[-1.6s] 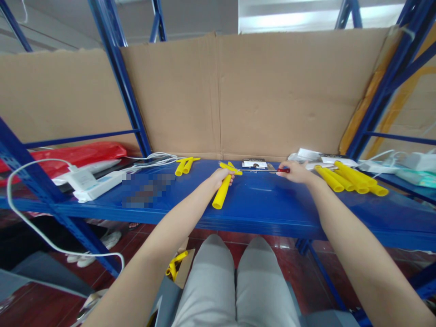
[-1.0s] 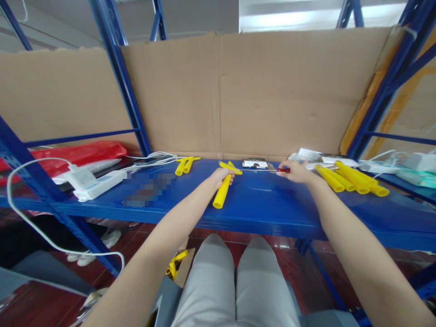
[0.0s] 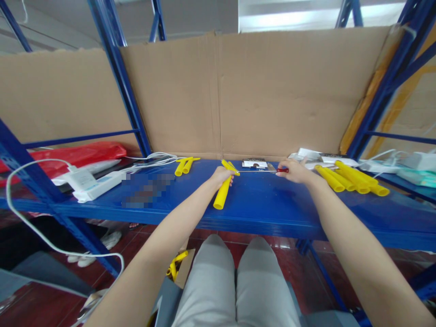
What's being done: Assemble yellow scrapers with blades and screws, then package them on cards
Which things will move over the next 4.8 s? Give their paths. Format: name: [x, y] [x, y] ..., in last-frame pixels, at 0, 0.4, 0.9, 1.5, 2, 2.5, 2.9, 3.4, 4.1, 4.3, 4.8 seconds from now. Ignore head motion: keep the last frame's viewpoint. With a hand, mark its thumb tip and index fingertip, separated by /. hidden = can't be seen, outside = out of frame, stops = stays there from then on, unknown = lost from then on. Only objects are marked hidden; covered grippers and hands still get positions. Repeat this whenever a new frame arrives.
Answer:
yellow T-shaped scraper: [224, 188] [223, 188] [222, 187] [218, 184] [216, 183] stops
red-handled screwdriver: [272, 171] [271, 168] [269, 168] [266, 168] [264, 167] stops
left hand: [235, 173]/[234, 173] [233, 173]/[234, 173] [230, 172]/[231, 172] [226, 167]/[226, 169] [223, 164]/[223, 167] stops
right hand: [277, 172]/[278, 173] [275, 168]/[276, 169] [271, 169]/[272, 169] [270, 170]/[270, 167] [267, 168]/[267, 165] stops

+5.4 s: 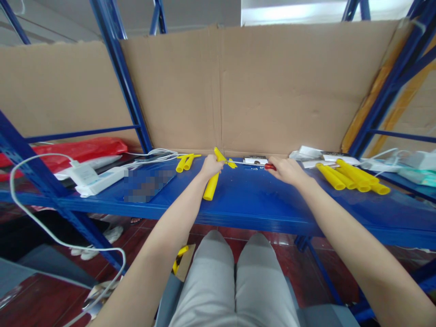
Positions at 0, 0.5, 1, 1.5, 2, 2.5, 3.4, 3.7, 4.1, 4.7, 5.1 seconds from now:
left hand: [222, 163]/[222, 167] [222, 162]/[222, 166] [226, 171]/[226, 171] [223, 171]/[225, 172] [222, 172]/[224, 173] [224, 172]/[224, 172] [222, 172]/[222, 173] stops
right hand: [268, 167]/[268, 166] [265, 169]/[268, 167] [266, 170]/[268, 169] [264, 170]/[266, 169] [265, 170]/[266, 169] [266, 172]/[266, 169] [264, 175]/[264, 170] stops

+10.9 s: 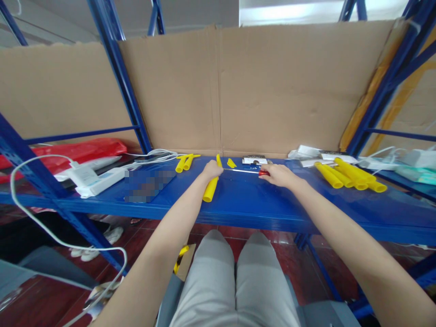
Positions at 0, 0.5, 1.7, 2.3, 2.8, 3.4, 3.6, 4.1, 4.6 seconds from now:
left hand: [220, 172]/[221, 173] [220, 172]/[220, 172] [221, 171]/[221, 172] [220, 171]/[221, 172] [220, 171]/[221, 173] [221, 172]/[222, 174] [221, 171]/[222, 174] [223, 172]/[223, 173] [230, 178]/[233, 168]

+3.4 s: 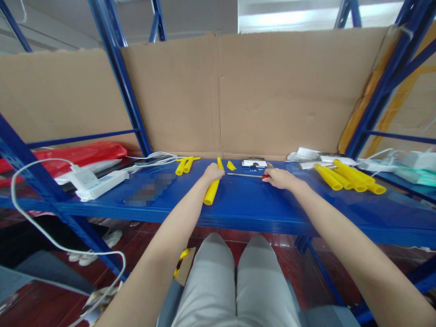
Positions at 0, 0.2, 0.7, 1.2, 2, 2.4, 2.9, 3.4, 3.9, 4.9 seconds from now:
left hand: [221, 174]/[222, 176] [221, 174]/[222, 176] [223, 174]/[223, 175] [230, 180]/[233, 170] [230, 179]/[237, 173] stops
right hand: [263, 178]/[265, 178] [265, 178]/[267, 179] [266, 176]/[266, 174] [267, 176]/[267, 174] [262, 167]/[259, 169] [259, 169]/[258, 170] [257, 170]/[256, 172] [257, 171]/[256, 172] [258, 168]/[256, 170] [245, 173]/[241, 176]

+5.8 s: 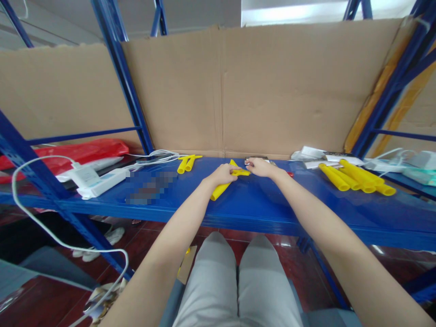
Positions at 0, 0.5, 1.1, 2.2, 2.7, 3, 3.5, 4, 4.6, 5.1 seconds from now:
yellow T-shaped scraper: [225, 185] [227, 186] [228, 180] [236, 184] [236, 183] [235, 184] stops
left hand: [235, 177]/[243, 170] [240, 180]/[246, 169] [241, 170]/[238, 157] [247, 175]/[247, 165] [247, 175]/[249, 166] [246, 176]/[249, 171] [245, 176]/[247, 173] stops
right hand: [249, 167]/[243, 166] [248, 167]/[243, 166] [271, 163]/[268, 163] [266, 167]/[264, 168] [266, 168]/[264, 168] [268, 169]/[266, 170] [269, 169]/[267, 170] [269, 168]/[266, 170] [252, 162]/[250, 159] [242, 167]/[242, 163]

